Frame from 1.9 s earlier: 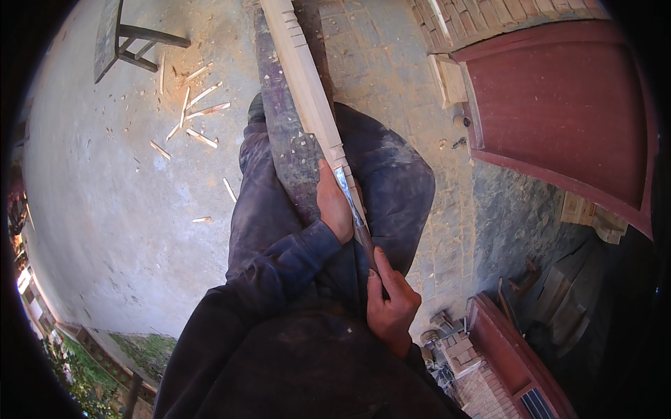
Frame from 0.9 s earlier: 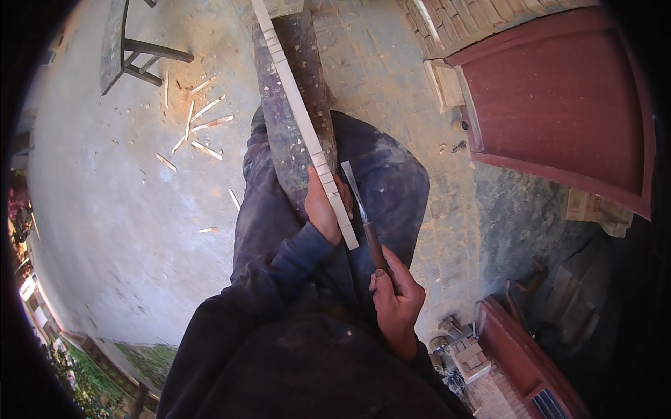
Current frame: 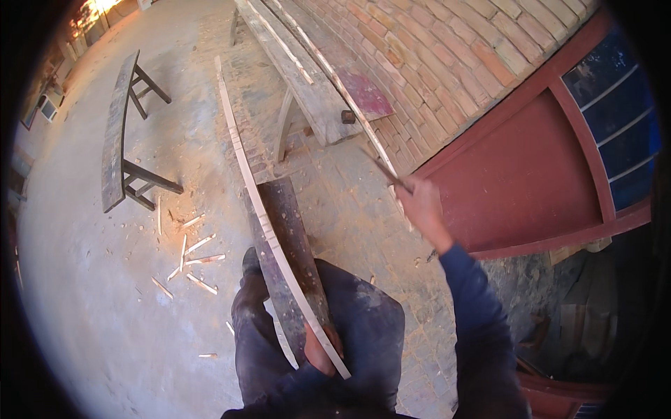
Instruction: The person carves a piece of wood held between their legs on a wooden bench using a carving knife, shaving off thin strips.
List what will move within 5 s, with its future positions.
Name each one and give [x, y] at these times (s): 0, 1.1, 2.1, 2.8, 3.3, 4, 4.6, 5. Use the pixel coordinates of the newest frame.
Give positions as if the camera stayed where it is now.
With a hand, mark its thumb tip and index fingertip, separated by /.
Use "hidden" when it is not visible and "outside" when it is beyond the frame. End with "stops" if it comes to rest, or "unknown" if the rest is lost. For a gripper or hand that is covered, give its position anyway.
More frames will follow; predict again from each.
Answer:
long notched wooden strip: [273, 241] [281, 257] [276, 249] [280, 267] [286, 270] [286, 271] [287, 275] [286, 277]
wood-handled carving chisel: [390, 176] [367, 119] [362, 347] [351, 374] stops
left hand: [302, 323]/[330, 342] [309, 337]/[341, 357] [302, 328]/[329, 345] [302, 333]/[328, 345] stops
right hand: [397, 189]/[400, 192] [373, 120]/[378, 122] [371, 375]/[372, 363] [364, 396]/[366, 380] stops

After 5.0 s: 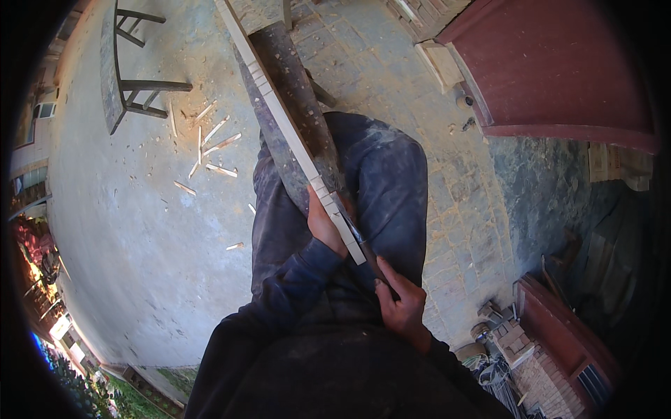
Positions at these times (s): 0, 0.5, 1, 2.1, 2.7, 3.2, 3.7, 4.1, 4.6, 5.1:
wood-handled carving chisel: [364, 246] [363, 245] [363, 244] [362, 245] [358, 240] [359, 242] [356, 241] [354, 235] [358, 239] [360, 235]
right hand: [379, 281]/[382, 257] [378, 281]/[381, 256] [378, 282]/[381, 253] [378, 283]/[381, 257] [378, 276]/[379, 254] [378, 282]/[380, 256] [373, 281]/[376, 256] [371, 279]/[374, 251] [379, 280]/[382, 250] [379, 274]/[381, 244]

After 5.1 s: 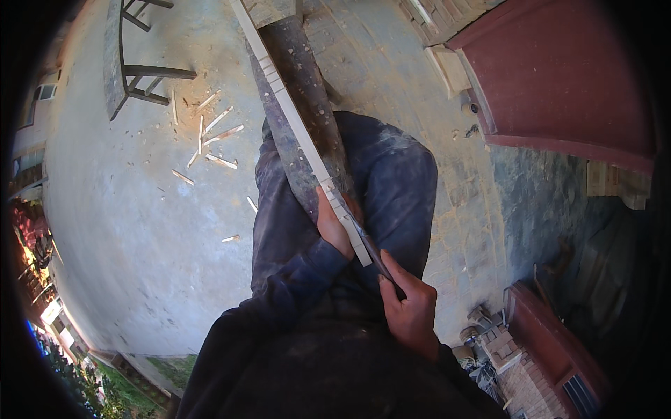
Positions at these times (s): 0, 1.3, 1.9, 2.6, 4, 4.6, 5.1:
left hand: [313, 186]/[342, 212] [316, 188]/[349, 213] [306, 185]/[337, 206] [307, 195]/[335, 189] [362, 231]/[349, 229] [360, 225]/[347, 227] [359, 226]/[345, 228]
right hand: [382, 278]/[386, 249] [380, 281]/[383, 252] [377, 278]/[382, 256] [382, 276]/[384, 250] [380, 290]/[383, 264] stops

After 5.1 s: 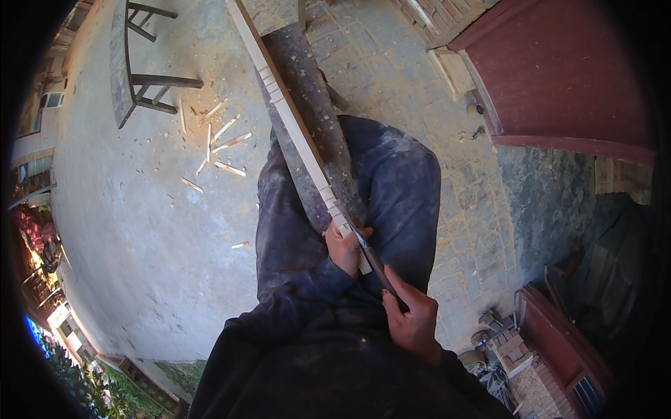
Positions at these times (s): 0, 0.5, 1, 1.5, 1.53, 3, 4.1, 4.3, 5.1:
right hand: [386, 293]/[390, 265] [385, 285]/[388, 257] [391, 291]/[395, 265] [388, 291]/[392, 265] [388, 291]/[391, 265] [387, 277]/[390, 251] [389, 281]/[392, 257] [390, 284]/[393, 260] [392, 287]/[396, 259]

